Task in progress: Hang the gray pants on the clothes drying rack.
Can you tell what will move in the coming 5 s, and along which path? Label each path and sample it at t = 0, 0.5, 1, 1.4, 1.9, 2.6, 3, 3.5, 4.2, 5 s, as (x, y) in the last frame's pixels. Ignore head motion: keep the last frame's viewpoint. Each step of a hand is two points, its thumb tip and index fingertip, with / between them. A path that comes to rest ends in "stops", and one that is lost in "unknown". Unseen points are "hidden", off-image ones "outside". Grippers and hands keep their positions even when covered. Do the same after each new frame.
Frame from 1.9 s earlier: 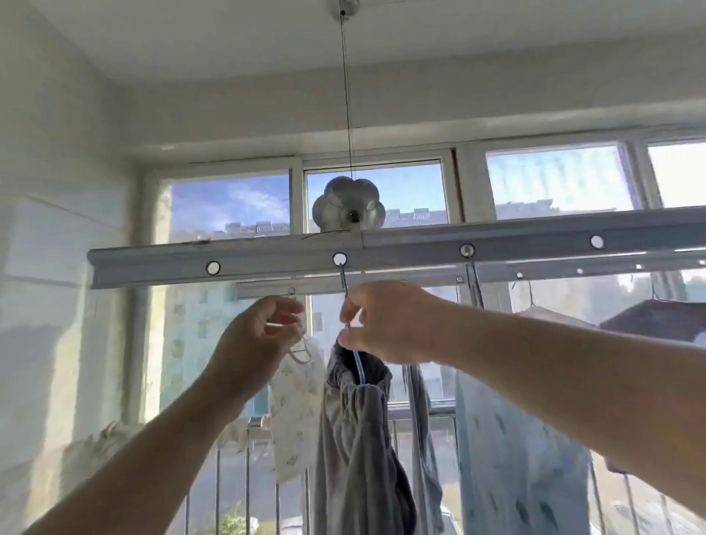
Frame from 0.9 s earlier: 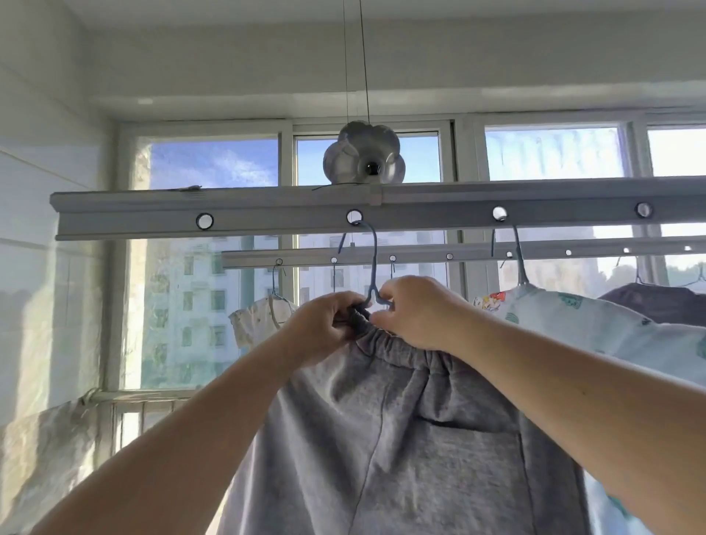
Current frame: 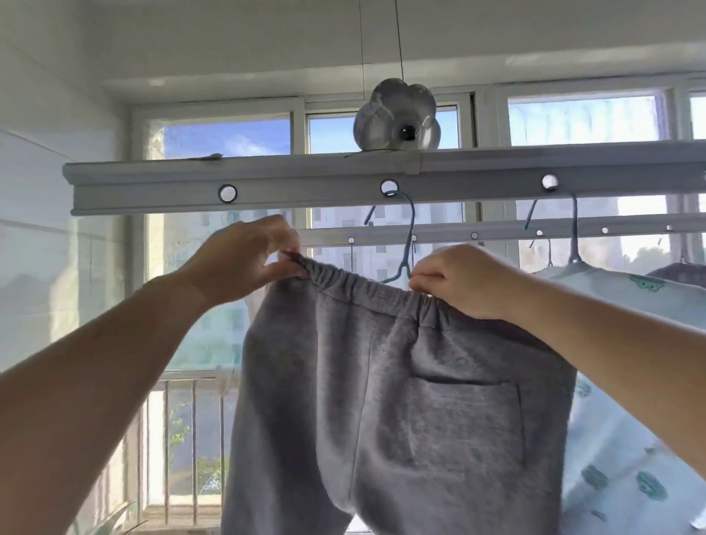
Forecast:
gray pants on a blue hanger: (397, 403) (456, 428) (481, 450) (489, 452) (448, 459) (452, 448) (450, 464) (466, 457) (487, 448) (411, 395)
left hand: (305, 267)/(296, 261) (324, 319)/(321, 294) (308, 295)/(316, 296) (326, 320)/(317, 331) (354, 291)/(379, 266) (363, 272)/(362, 283) (375, 293)/(376, 273) (355, 316)/(347, 312) (325, 297)/(339, 293) (424, 266)/(426, 230)
right hand: (416, 279)/(421, 296) (418, 273)/(421, 291) (442, 269)/(460, 291) (437, 267)/(456, 286) (433, 274)/(428, 289) (464, 264)/(460, 266) (438, 302)/(442, 286) (477, 293)/(497, 301) (501, 301)/(521, 307) (530, 253)/(526, 255)

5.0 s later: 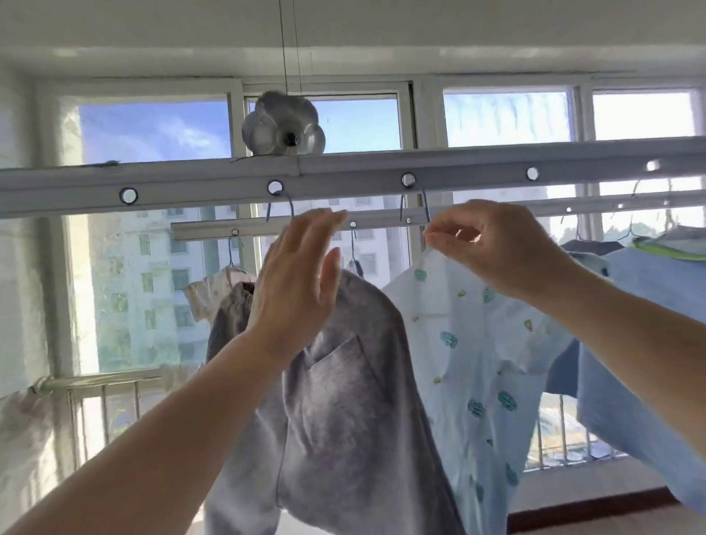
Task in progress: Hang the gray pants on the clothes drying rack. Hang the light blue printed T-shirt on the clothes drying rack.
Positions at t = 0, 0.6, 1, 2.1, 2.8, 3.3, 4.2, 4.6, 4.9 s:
light blue printed T-shirt on a hanger: (474, 375) (420, 364) (451, 368) (557, 341) (534, 337) (553, 349) (533, 362) (503, 373) (500, 374)
left hand: (336, 247)/(340, 215) (388, 249)/(396, 221) (397, 266)/(405, 243) (463, 279)/(462, 325) (445, 251)/(435, 253) (441, 296)/(442, 300) (437, 269)/(440, 267) (405, 270)/(412, 264) (396, 270)/(403, 264)
right hand: (427, 233)/(425, 234) (463, 263)/(451, 270) (503, 245)/(471, 233) (518, 209)/(564, 223) (509, 207)/(523, 228) (514, 208)/(534, 234) (559, 246)/(553, 245) (559, 274)/(551, 267) (571, 254)/(569, 252)

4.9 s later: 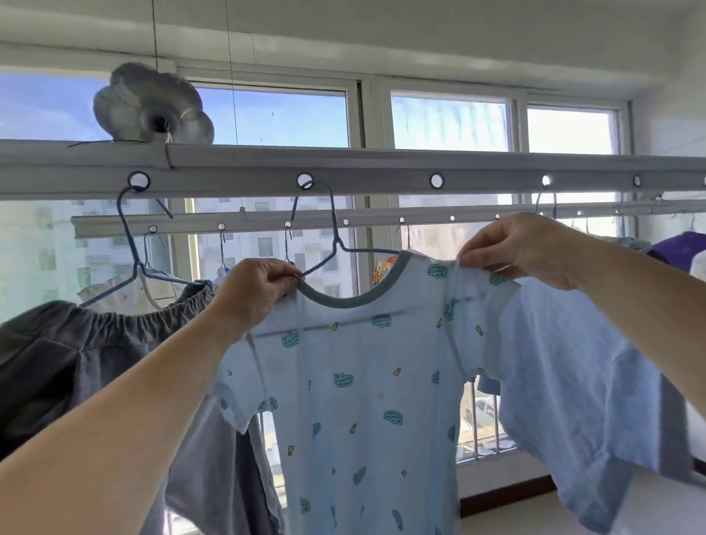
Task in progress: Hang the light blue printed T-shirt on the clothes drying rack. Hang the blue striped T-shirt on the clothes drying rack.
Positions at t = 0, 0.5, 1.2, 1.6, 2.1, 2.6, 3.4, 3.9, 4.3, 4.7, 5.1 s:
light blue printed T-shirt on a hanger: (364, 397) (374, 402) (387, 409) (391, 325) stops
blue striped T-shirt on a hanger: (590, 381) (590, 381) (590, 381) (590, 381) (621, 365) (613, 362) (587, 338) (619, 336) (628, 341) (633, 335) (642, 352)
left hand: (294, 280)/(303, 273) (304, 279)/(310, 271) (299, 300)/(300, 267) (454, 273)/(465, 226) (540, 269)/(539, 239) (541, 257)/(541, 240) (580, 259)/(535, 272) (583, 241)/(543, 257) (573, 241)/(524, 262) (577, 220)/(537, 248) (547, 253)/(549, 245)
right hand: (459, 267)/(458, 265) (421, 261)/(417, 259) (448, 281)/(445, 272) (506, 256)/(505, 254) (600, 262)/(588, 259) (602, 247)/(587, 238) (584, 232)/(599, 256) (603, 234)/(643, 248) (605, 235)/(627, 252) (604, 234)/(617, 254) (597, 234)/(600, 253)

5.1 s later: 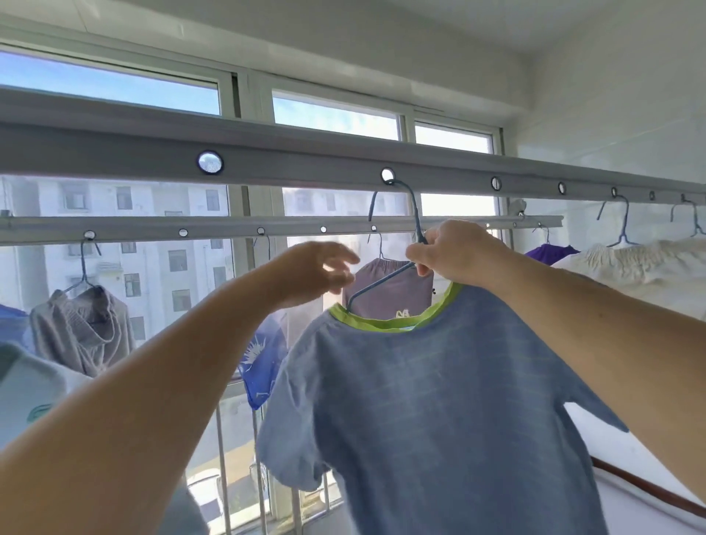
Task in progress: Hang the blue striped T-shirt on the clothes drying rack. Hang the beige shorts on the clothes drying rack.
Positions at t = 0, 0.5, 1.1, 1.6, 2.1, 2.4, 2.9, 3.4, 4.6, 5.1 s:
blue striped T-shirt on a hanger: (447, 408) (434, 406) (417, 413) (380, 409) (380, 409) (380, 409) (380, 409) hidden hidden hidden
beige shorts on a blue hanger: (640, 287) (640, 287) (640, 287) (640, 287) (640, 287) (640, 287) (652, 308) (634, 294) (609, 274) (633, 291)
left hand: (355, 273)/(363, 262) (345, 301)/(350, 299) (343, 286)/(352, 285) (382, 272)/(396, 240) (521, 269)/(528, 240) (552, 270)/(546, 256) (576, 251)/(584, 242) (576, 243)/(580, 235) (596, 234)/(566, 246) (577, 259)/(573, 247)
right hand: (410, 248)/(418, 271) (411, 247)/(417, 274) (462, 277)/(455, 272) (458, 288)/(455, 290) (514, 297)/(514, 302) (575, 295)/(574, 300) (638, 242)/(632, 237) (590, 233)/(600, 243) (594, 235)/(609, 241) (610, 234)/(614, 246)

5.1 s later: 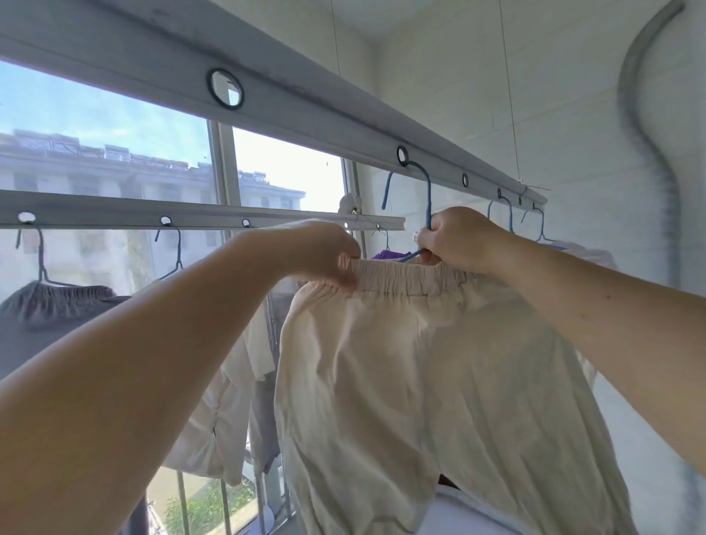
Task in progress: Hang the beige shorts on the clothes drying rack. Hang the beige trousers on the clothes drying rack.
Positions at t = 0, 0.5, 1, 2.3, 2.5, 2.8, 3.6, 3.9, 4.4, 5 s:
beige shorts on a blue hanger: (436, 392) (391, 393) (359, 394) (409, 402) (398, 419) (358, 313) stops
pinkish beige trousers on a blue hanger: (574, 309) (574, 309) (574, 309) (574, 309) (574, 309) (574, 309) (569, 352) (540, 339) (517, 322) (531, 316)
left hand: (363, 285)/(363, 260) (342, 314)/(288, 284) (332, 304)/(263, 276) (370, 264)/(379, 244) (441, 281)/(462, 249) (491, 258)/(499, 242) (511, 273)/(509, 252) (479, 252)/(476, 233) (490, 237)/(491, 241) (497, 264)/(499, 276)
right hand: (415, 235)/(421, 259) (401, 242)/(411, 266) (381, 245)/(395, 266) (444, 271)/(441, 268) (449, 284)/(448, 289) (506, 253)/(487, 275) (534, 248)/(528, 246) (523, 238)/(521, 230) (491, 228)/(501, 245) (505, 228)/(527, 242)

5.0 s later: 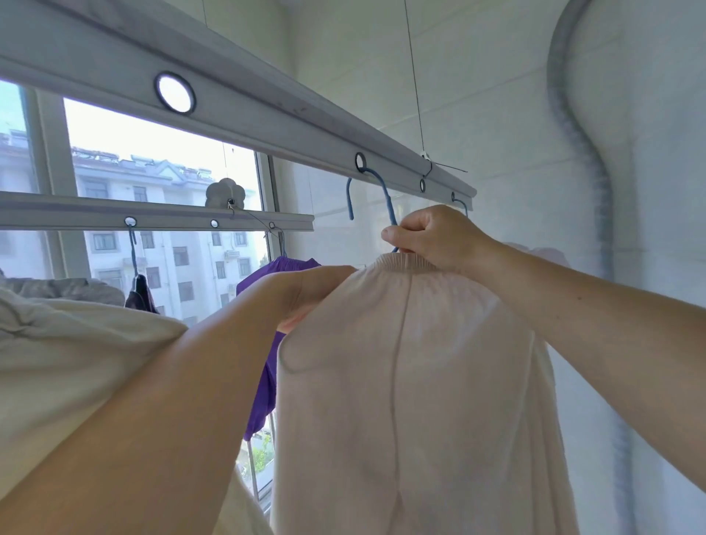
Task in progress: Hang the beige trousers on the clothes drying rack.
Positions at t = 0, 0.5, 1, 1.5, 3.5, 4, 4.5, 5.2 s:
beige shorts on a blue hanger: (72, 386) (72, 386) (72, 386) (72, 386) (72, 386) (72, 386) outside outside
pinkish beige trousers on a blue hanger: (414, 392) (411, 380) (397, 392) (374, 406) (424, 443) stops
left hand: (375, 287)/(369, 311) (318, 214)/(299, 261) (312, 246)/(299, 277) (314, 234)/(302, 283) (383, 282)/(401, 263) (434, 256)/(499, 211) unknown
right hand: (383, 227)/(416, 251) (374, 231)/(393, 251) (359, 234)/(375, 259) (342, 238)/(362, 267) (388, 250)/(380, 232) unknown

